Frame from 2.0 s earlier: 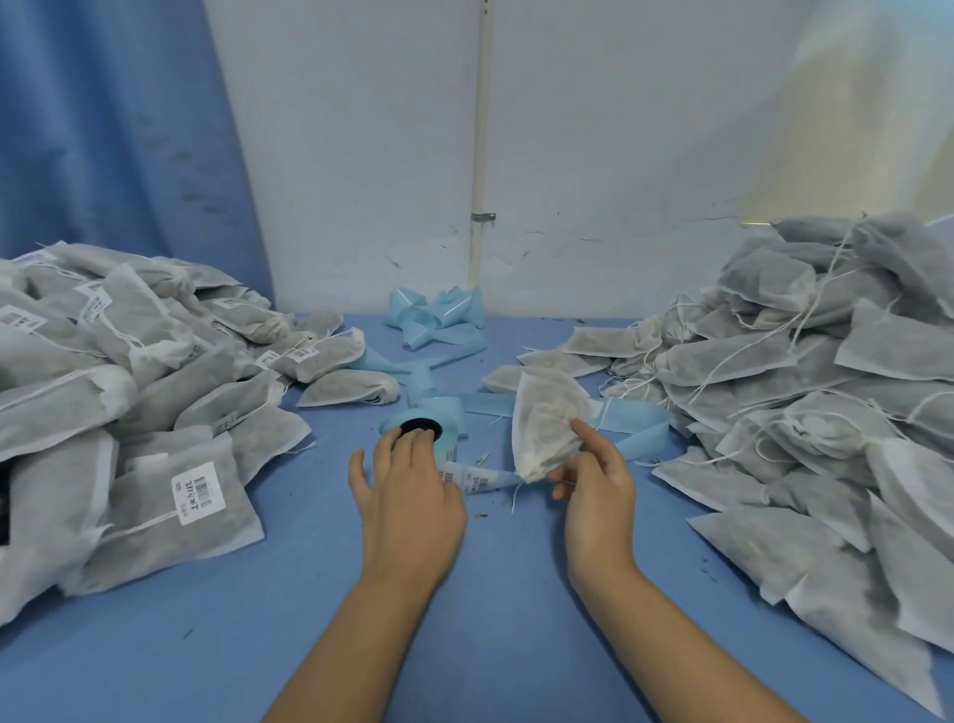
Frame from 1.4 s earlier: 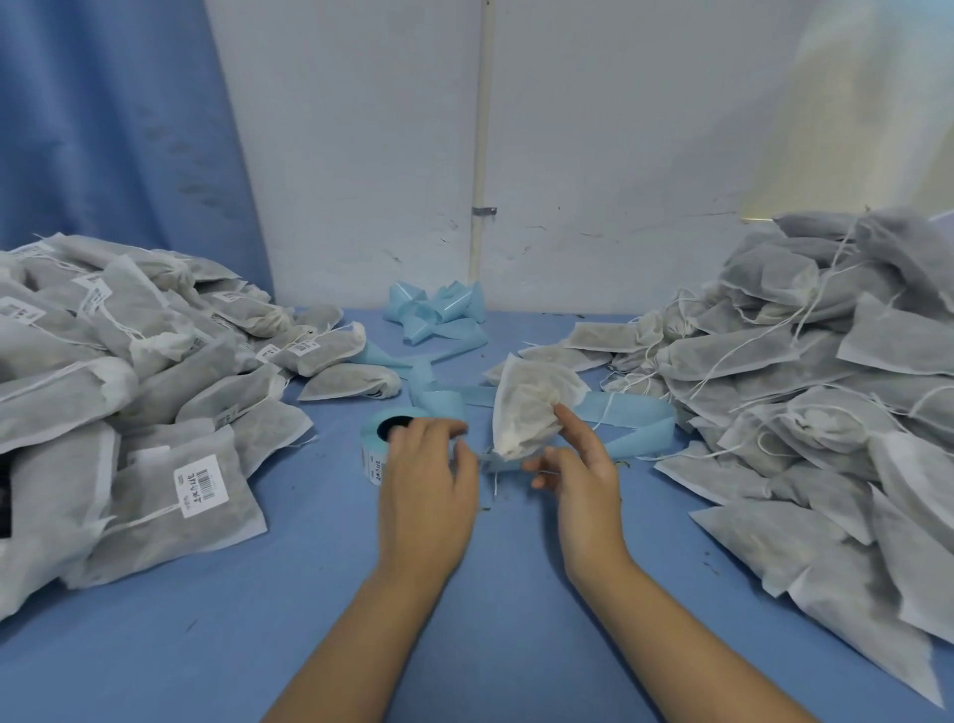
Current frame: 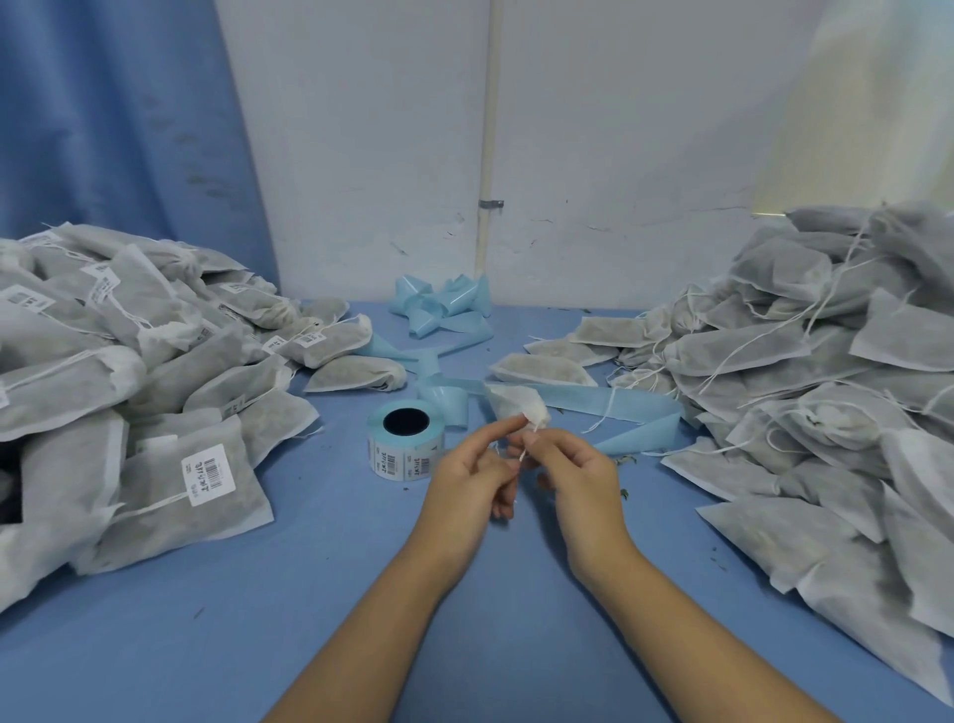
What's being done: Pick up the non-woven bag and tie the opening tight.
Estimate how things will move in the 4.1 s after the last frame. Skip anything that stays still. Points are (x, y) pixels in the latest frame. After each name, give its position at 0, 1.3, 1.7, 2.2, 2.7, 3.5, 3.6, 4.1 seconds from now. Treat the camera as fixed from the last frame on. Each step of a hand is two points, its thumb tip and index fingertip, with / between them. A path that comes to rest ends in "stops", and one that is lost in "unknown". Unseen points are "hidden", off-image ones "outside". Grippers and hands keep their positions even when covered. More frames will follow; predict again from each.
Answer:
white non-woven drawstring bag: (517, 405) (525, 416) (511, 417) (513, 415) (515, 419) (527, 416) (516, 404) (484, 403)
left hand: (508, 461)/(528, 422) (426, 427)/(424, 404) (523, 453)/(534, 455) (526, 464)/(542, 470) (518, 460)/(524, 466) (506, 462)/(506, 463) (506, 460)/(514, 440) (498, 443)/(505, 447)
right hand: (524, 437)/(510, 442) (556, 424)/(549, 425) (526, 442)/(518, 439) (535, 436)/(523, 437) (535, 447)/(518, 446) (531, 442)/(534, 465) (527, 449)/(521, 455) (526, 472)/(510, 411)

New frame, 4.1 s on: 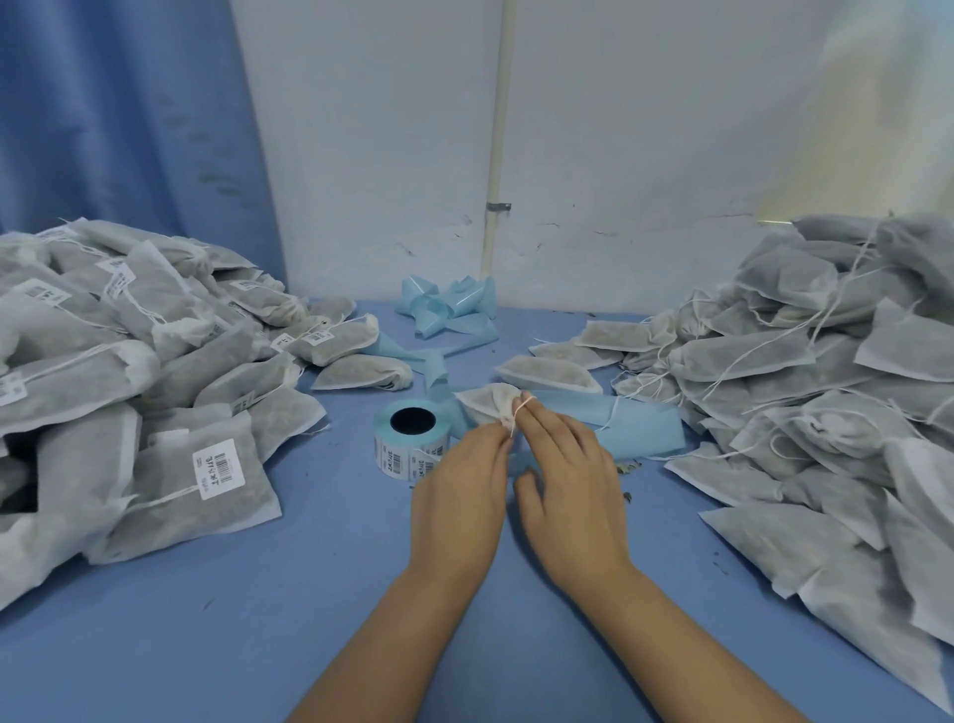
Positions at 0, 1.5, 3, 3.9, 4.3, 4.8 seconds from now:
white non-woven drawstring bag: (490, 404) (515, 422) (506, 416) (503, 434) (469, 412) (486, 404)
left hand: (504, 444)/(510, 448) (528, 452)/(531, 461) (509, 433)/(515, 437) (481, 465)/(506, 436) (460, 398)/(470, 381) (440, 386)/(448, 361)
right hand: (531, 473)/(516, 413) (546, 433)/(542, 416) (544, 427)/(544, 427) (555, 411)/(561, 420) (545, 425)/(561, 424) (509, 432)/(529, 431)

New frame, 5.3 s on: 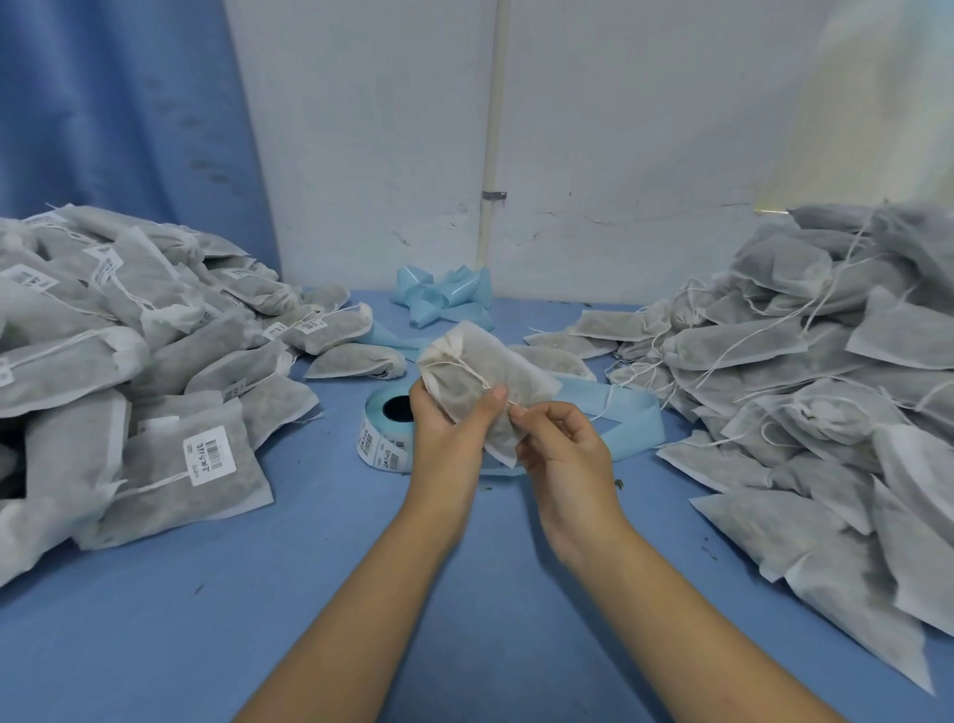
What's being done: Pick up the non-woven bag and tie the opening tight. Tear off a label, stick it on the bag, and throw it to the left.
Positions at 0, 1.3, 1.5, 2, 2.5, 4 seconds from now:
white non-woven drawstring bag: (483, 385) (474, 471) (477, 478) (480, 483) (482, 485) (472, 435)
white barcode label: hidden hidden hidden (514, 427) hidden (493, 470)
left hand: (499, 391)/(464, 369) (457, 438)/(470, 447) (459, 444)/(492, 443) (465, 471)/(478, 463) (470, 474)/(488, 466) (473, 429)/(471, 399)
right hand: (507, 413)/(527, 416) (527, 436)/(518, 418) (533, 432)/(524, 416) (534, 446)/(522, 417) (514, 441)/(510, 430) (459, 461)/(493, 402)

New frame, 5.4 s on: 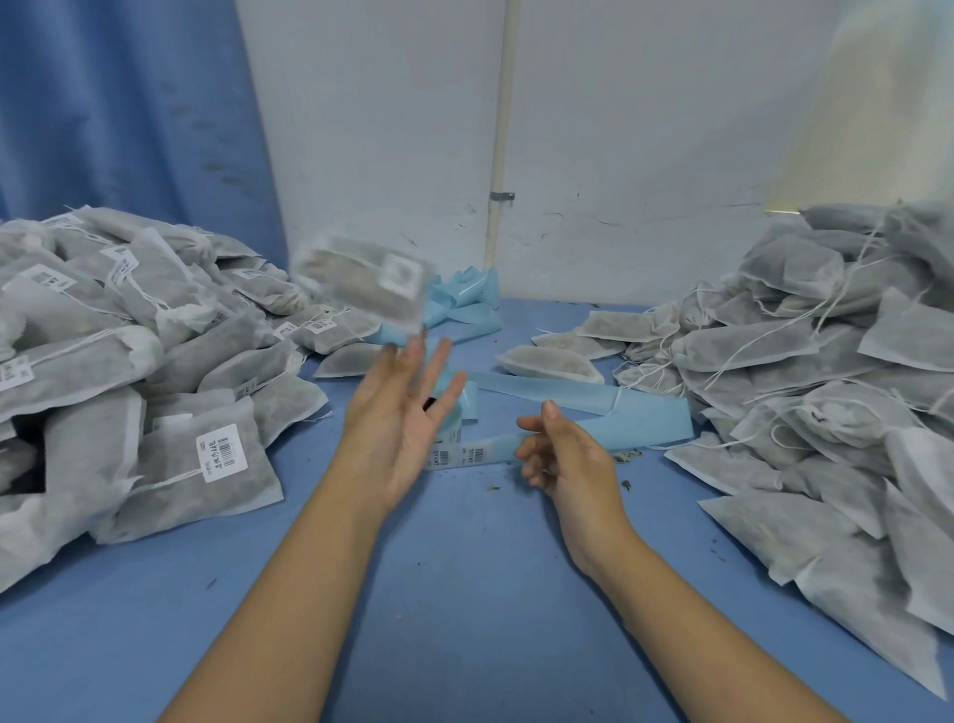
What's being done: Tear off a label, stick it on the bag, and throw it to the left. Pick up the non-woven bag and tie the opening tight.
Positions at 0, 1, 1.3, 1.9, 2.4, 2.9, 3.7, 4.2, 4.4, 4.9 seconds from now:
white non-woven drawstring bag: (362, 280) (302, 311) stops
white non-woven drawstring bag: (550, 364) (532, 359) (529, 319) (547, 359) (524, 383) (520, 385) (509, 395) (509, 387) (538, 418) (550, 432)
white barcode label: (400, 274) (286, 329) stops
left hand: (431, 351)/(433, 356) (477, 349)/(495, 335) (477, 356)/(493, 339) (514, 423)/(530, 434) (510, 443)/(529, 421) (523, 467)/(531, 427) (507, 450)/(507, 458) (511, 414)/(523, 401) (530, 425)/(545, 420) (535, 423)/(540, 435)
right hand: (546, 401)/(516, 422) (551, 369)/(551, 379) (559, 325)/(544, 339) (577, 379)/(548, 362) (513, 432)/(504, 443) (519, 430)/(514, 439) (555, 413)/(553, 432) (544, 451)/(526, 391) (556, 420)/(539, 385) (556, 411)/(558, 407)

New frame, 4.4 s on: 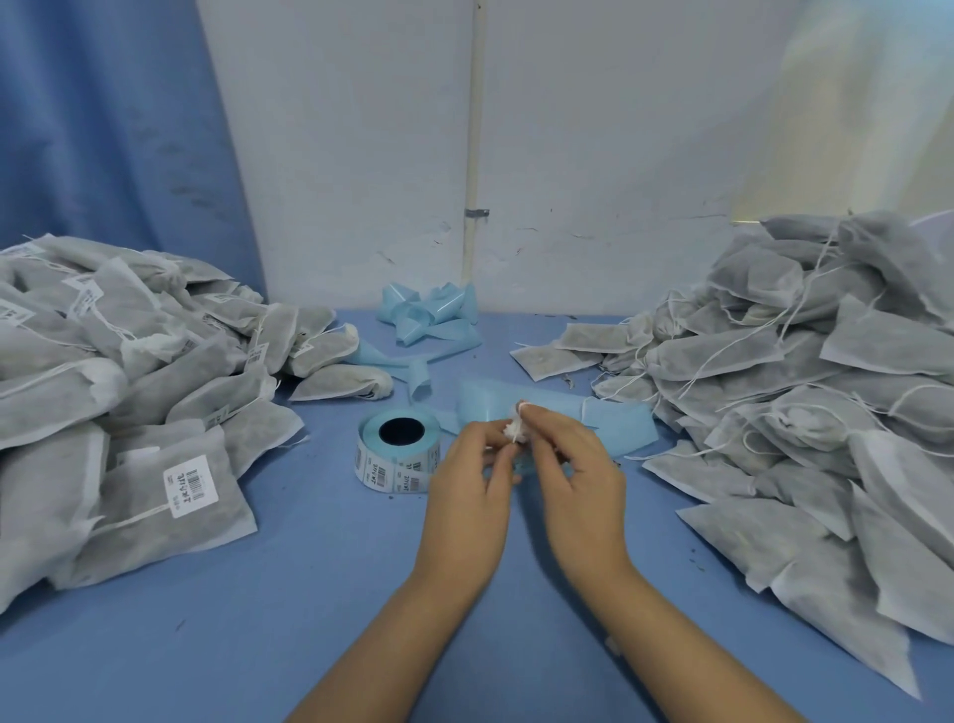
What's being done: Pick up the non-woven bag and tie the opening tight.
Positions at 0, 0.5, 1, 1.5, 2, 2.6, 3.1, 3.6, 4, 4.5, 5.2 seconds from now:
white non-woven drawstring bag: (513, 437) (525, 450) (524, 442) (511, 436) (510, 437) (502, 432) (487, 418) (485, 396) (485, 404) (473, 407) (458, 407)
left hand: (507, 443)/(521, 438) (511, 441)/(517, 453) (496, 424)/(497, 435) (494, 427)/(504, 432) (502, 428)/(513, 427) (488, 449)/(516, 415) (460, 410)/(470, 407) (417, 384)/(433, 366) (418, 410)/(444, 368) (465, 397)/(454, 390) (447, 391)/(442, 382)
right hand: (533, 436)/(514, 403) (532, 428)/(534, 424) (499, 446)/(496, 446) (506, 432)/(514, 446) (533, 420)/(535, 422) (546, 401)/(548, 405) (521, 423)/(541, 419) (509, 416)/(529, 419) (509, 415)/(529, 417) (494, 422)/(513, 427) (492, 428)/(481, 416)

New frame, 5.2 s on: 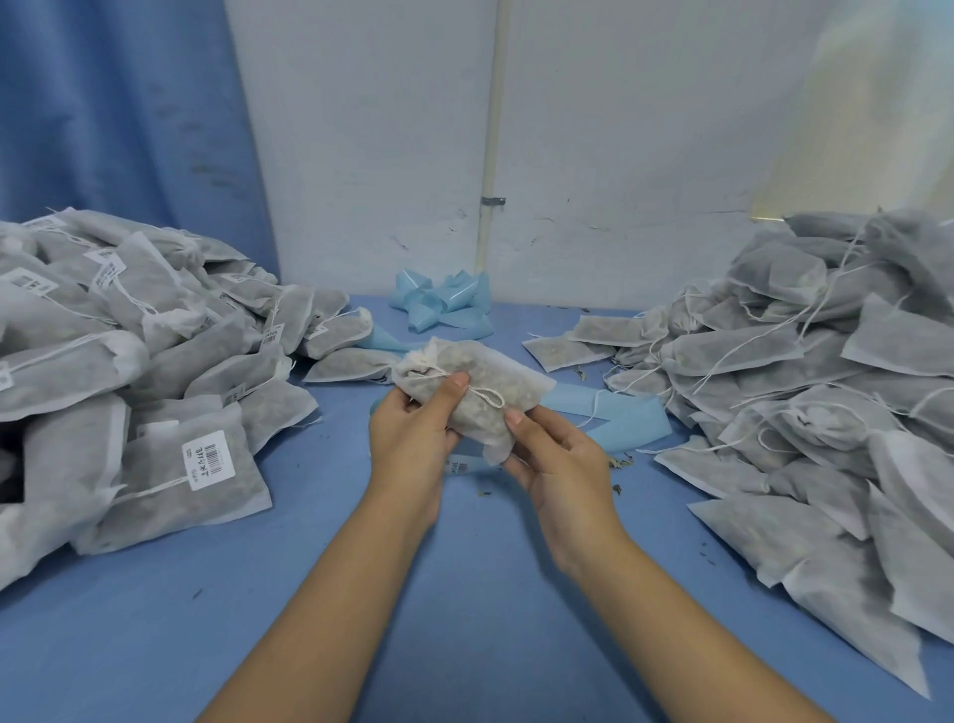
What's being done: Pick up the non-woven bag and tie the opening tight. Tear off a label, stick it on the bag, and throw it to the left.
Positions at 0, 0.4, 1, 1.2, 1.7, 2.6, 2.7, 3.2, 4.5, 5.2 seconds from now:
white non-woven drawstring bag: (474, 392) (471, 409) (436, 491) (444, 494) (457, 495) (470, 499) (474, 499) (483, 503) (473, 468) (457, 453)
white barcode label: hidden hidden (505, 446) (505, 446) (502, 457) (506, 438) (507, 435) (509, 425) (529, 400) (469, 480)
left hand: (463, 376)/(458, 367) (457, 394)/(455, 374) (421, 460)/(413, 462) (430, 454)/(438, 461) (451, 453)/(464, 460) (463, 465)/(485, 467) (468, 461)/(497, 460) (479, 475)/(501, 464) (456, 456)/(469, 397) (464, 441)/(466, 397)
right hand: (507, 414)/(497, 402) (498, 472)/(487, 456) (542, 436)/(530, 420) (544, 436)/(533, 420) (529, 446)/(513, 437) (486, 409)/(457, 389) (492, 393)/(471, 371) (522, 436)/(514, 418) (543, 419)/(542, 405) (464, 468)/(469, 401)

